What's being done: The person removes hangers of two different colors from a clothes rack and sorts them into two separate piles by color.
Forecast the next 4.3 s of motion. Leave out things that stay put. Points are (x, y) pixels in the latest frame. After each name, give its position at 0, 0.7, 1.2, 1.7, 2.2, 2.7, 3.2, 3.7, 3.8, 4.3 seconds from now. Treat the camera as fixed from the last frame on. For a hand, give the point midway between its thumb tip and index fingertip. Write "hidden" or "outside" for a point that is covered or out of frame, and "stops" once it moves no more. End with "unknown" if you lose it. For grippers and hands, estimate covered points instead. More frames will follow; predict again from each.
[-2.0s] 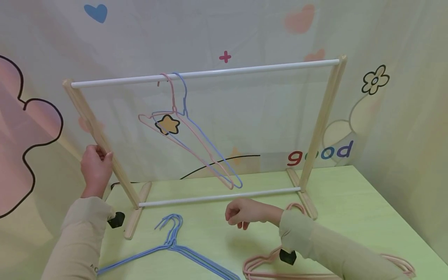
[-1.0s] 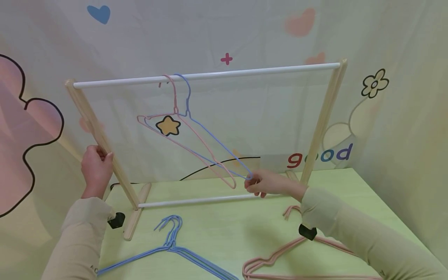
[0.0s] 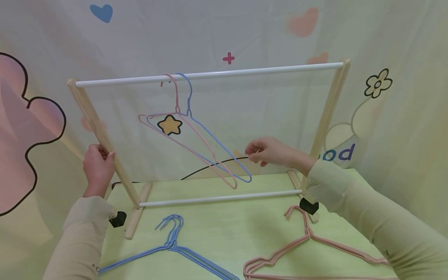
blue wire hanger: (196, 135) (196, 135) (196, 134) (196, 133) (202, 120) (217, 120) (239, 124) (253, 140) (255, 143) (259, 161)
right hand: (248, 156) (230, 145) (221, 146) (222, 146) (229, 138) (247, 137) (270, 141) (284, 154) (286, 157) (289, 173)

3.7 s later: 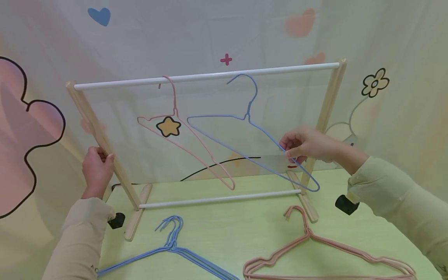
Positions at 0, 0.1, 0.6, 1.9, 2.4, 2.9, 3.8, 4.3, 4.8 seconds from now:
blue wire hanger: (251, 140) (253, 144) (257, 161) (233, 197) (217, 214) (198, 230) (175, 247) (171, 253) (173, 257)
right hand: (282, 154) (284, 157) (287, 173) (259, 201) (246, 216) (233, 230) (211, 244) (208, 250) (210, 253)

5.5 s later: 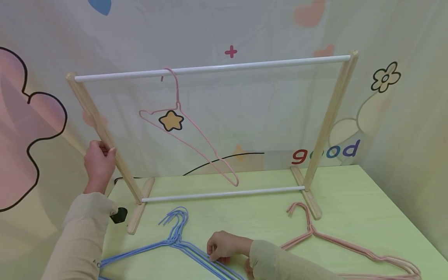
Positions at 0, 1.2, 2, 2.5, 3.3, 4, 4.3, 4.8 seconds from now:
pink wire hanger: (185, 130) (185, 130) (185, 130) (185, 130) (185, 131) (195, 115) (205, 114) (223, 124)
right hand: (214, 251) (238, 195) (239, 159) (222, 146) (209, 145) (225, 135) (239, 135) (260, 142)

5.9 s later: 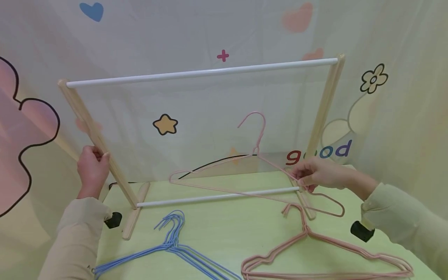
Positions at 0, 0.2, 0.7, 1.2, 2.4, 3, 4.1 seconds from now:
pink wire hanger: (256, 173) (262, 185) (272, 198) (288, 214) (310, 245) (313, 248) (313, 251)
right hand: (292, 181) (297, 189) (306, 201) (318, 216) (339, 234) (347, 234) unknown

